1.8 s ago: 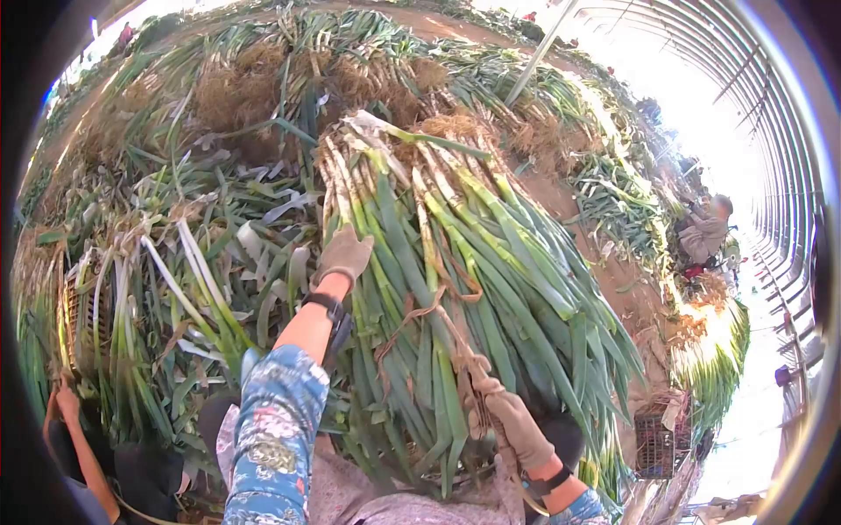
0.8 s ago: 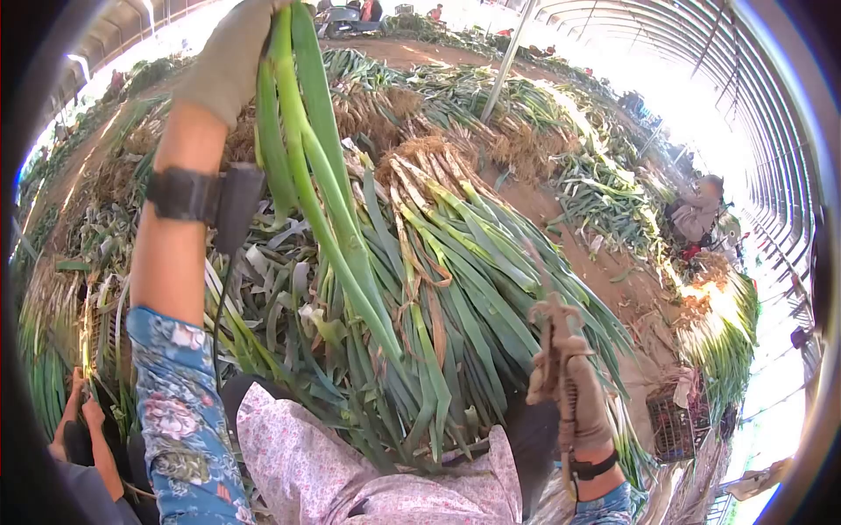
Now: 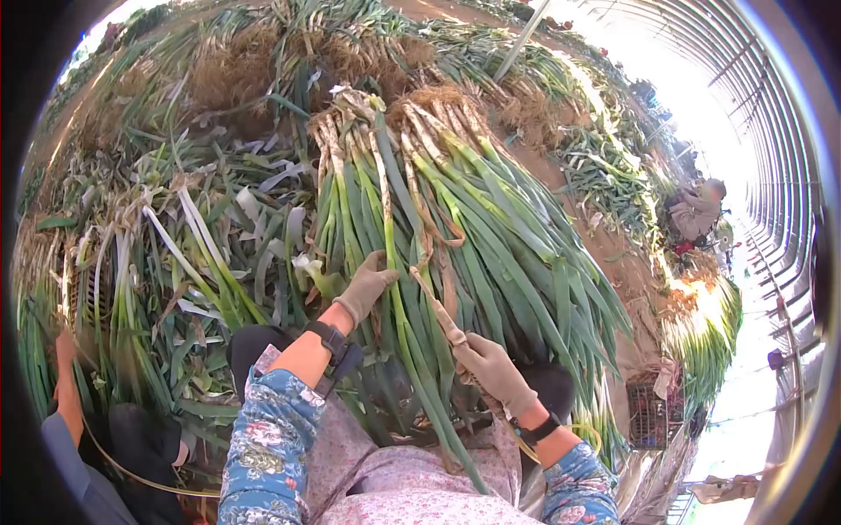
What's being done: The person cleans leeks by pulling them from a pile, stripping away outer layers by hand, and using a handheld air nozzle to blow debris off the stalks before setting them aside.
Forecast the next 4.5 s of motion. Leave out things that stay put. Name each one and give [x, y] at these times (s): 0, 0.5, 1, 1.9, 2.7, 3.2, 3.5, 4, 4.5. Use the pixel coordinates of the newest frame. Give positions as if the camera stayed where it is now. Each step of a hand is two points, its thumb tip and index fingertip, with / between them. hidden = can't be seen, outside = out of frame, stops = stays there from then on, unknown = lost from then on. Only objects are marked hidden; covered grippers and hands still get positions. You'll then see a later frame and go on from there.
air nozzle with yellow hose: [453, 335] [438, 325] [432, 313] [391, 196] [422, 285] [372, 254] [471, 299] [518, 342] [513, 372]
slender leek: [393, 262] [391, 265] [389, 266] [388, 256] [363, 257] [239, 252] [223, 266] stops
leek with a bent leaf: [418, 211] [418, 211] [418, 211] [418, 211] [418, 211] [418, 211] [418, 211] [422, 219] [430, 226]
left hand: [396, 271]/[391, 254] [399, 279]/[389, 254] [399, 281]/[384, 259] [396, 288]/[391, 267] [370, 262]/[384, 269] [256, 262]/[260, 262] [294, 256]/[283, 237] [431, 237]/[409, 223] [428, 229]/[444, 232]
right hand: [457, 345]/[459, 359] [438, 332]/[447, 349] [429, 317]/[436, 338] [376, 182]/[391, 196] [426, 289]/[429, 315] [385, 271]/[377, 280] [481, 316]/[463, 331] [535, 369]/[516, 369] [528, 407]/[509, 395]

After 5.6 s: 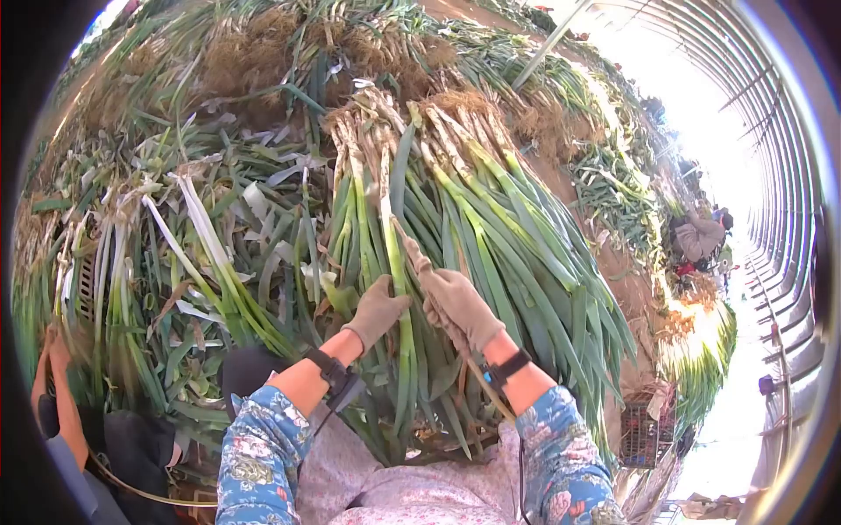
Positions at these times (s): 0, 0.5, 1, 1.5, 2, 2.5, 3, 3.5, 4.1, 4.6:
air nozzle with yellow hose: [423, 269] [403, 190] [434, 306] [394, 248] [438, 329] [551, 348] [583, 372] [548, 370] [499, 365] [466, 335]
leek with a bent leaf: [396, 262] [396, 259] [380, 254] [309, 242] [231, 234] [241, 247] stops
thick curved leek: hidden hidden hidden hidden hidden [459, 188] [457, 207] [489, 73] [421, 270] [418, 269]
left hand: [407, 298]/[398, 289] [407, 293]/[397, 280] [383, 273]/[397, 276] [319, 250]/[331, 246] [247, 243]/[250, 245] [465, 202]/[456, 189] [478, 204]/[464, 206] [509, 106]/[498, 94] [426, 291]/[418, 268] [425, 292]/[416, 268]
right hand: [423, 267]/[426, 294] [399, 176]/[402, 209] [433, 306]/[438, 328] [394, 245]/[398, 273] [450, 345]/[435, 357] [566, 371]/[541, 370] [588, 400]/[575, 391] [620, 400]/[604, 388] [509, 385]/[500, 391] [469, 343]/[471, 360]

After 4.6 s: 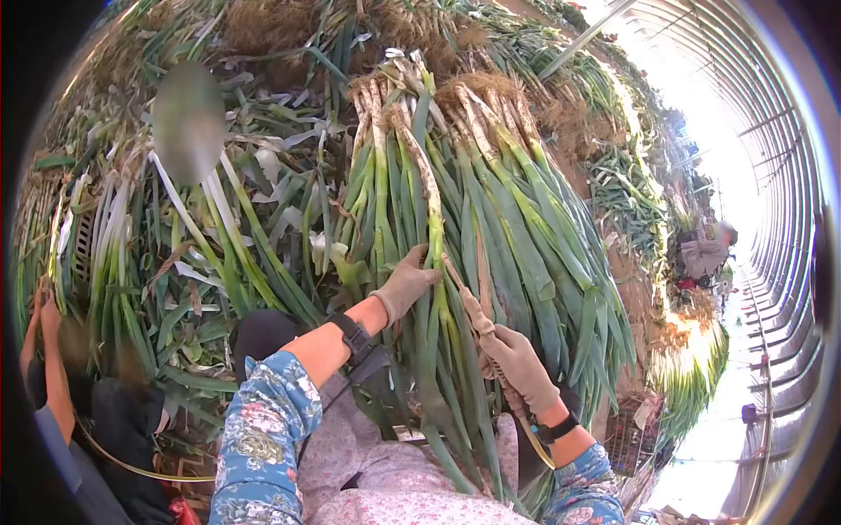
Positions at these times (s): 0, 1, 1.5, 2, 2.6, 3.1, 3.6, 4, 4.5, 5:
air nozzle with yellow hose: [481, 324] hidden hidden hidden hidden [467, 239] [414, 183] [400, 162] [479, 160] [479, 160]
thick curved leek: [435, 249] [447, 225] hidden hidden [424, 212] [414, 217] [419, 228] [419, 232] [440, 210] [432, 196]
left hand: [440, 274]/[432, 248] [452, 268]/[451, 256] unknown
right hand: [484, 333]/[482, 351] [410, 172]/[420, 185] unknown

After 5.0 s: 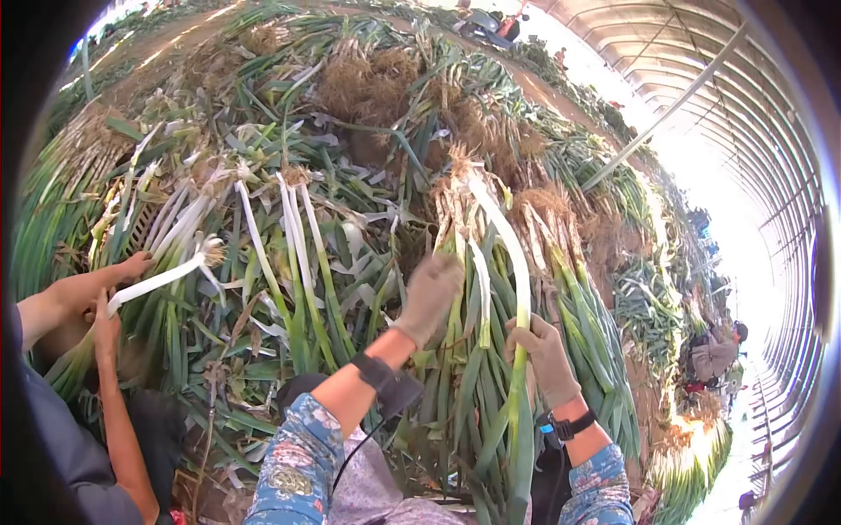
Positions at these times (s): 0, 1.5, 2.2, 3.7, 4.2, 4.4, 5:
thick curved leek: [523, 315] [424, 244] [338, 277] hidden hidden hidden hidden
bunch of peeled leeks: hidden [301, 282] [308, 288] [343, 225] [468, 113] [701, 145] [647, 487]
left hand: [463, 272]/[461, 266] [287, 299]/[283, 301] [291, 298]/[278, 290] [340, 256]/[346, 240] [494, 191]/[494, 156] [709, 246]/[674, 170] [639, 509]/[650, 488]
right hand: [515, 330]/[508, 329] [417, 243]/[413, 247] [331, 287]/[334, 280] [348, 217]/[344, 205] [437, 72]/[439, 21] [736, 124]/outside [625, 511]/[662, 454]

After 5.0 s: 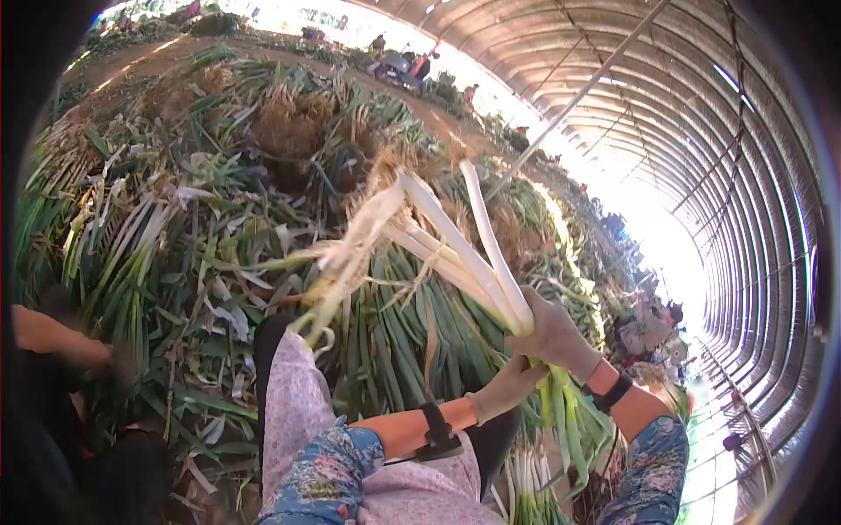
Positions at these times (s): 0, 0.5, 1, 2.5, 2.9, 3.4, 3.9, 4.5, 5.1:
bunch of peeled leeks: [528, 331] [495, 382] [472, 399] [468, 391] [472, 390] [474, 391] [483, 383] [471, 385] [478, 389]
left hand: [544, 369]/[548, 354] [485, 412]/[488, 395] [432, 310]/[426, 292] [406, 289]/[397, 289] [393, 312]/[408, 292] [361, 262]/[364, 253] [362, 290]/[362, 275] [393, 311]/[395, 300] [364, 296]/[374, 293]
right hand: [510, 341]/[516, 288] [484, 392]/[480, 364] [465, 412]/[461, 382] [460, 403]/[460, 378] [463, 402]/[461, 376] [465, 402]/[462, 380] [473, 393]/[468, 378] [463, 397]/[458, 378] [467, 399]/[456, 376]

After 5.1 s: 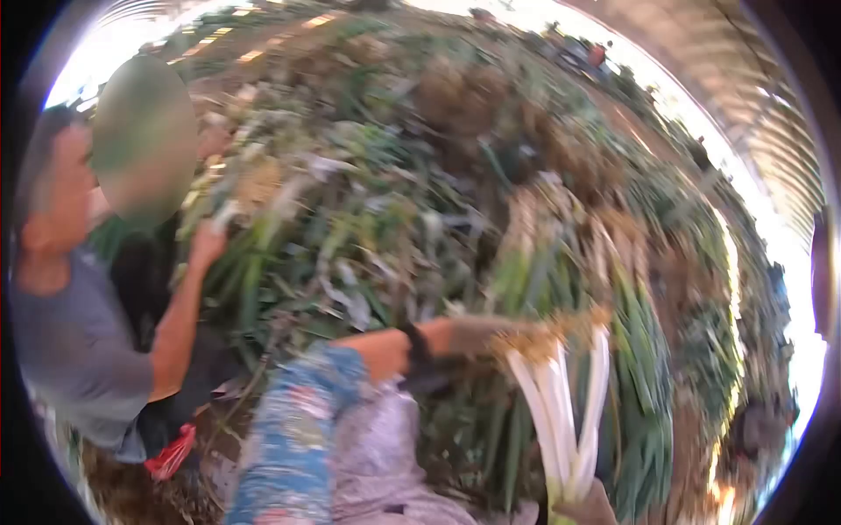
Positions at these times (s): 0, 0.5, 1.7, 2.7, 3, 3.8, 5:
bunch of peeled leeks: [570, 496] hidden [584, 474] [642, 515] [665, 517] hidden outside

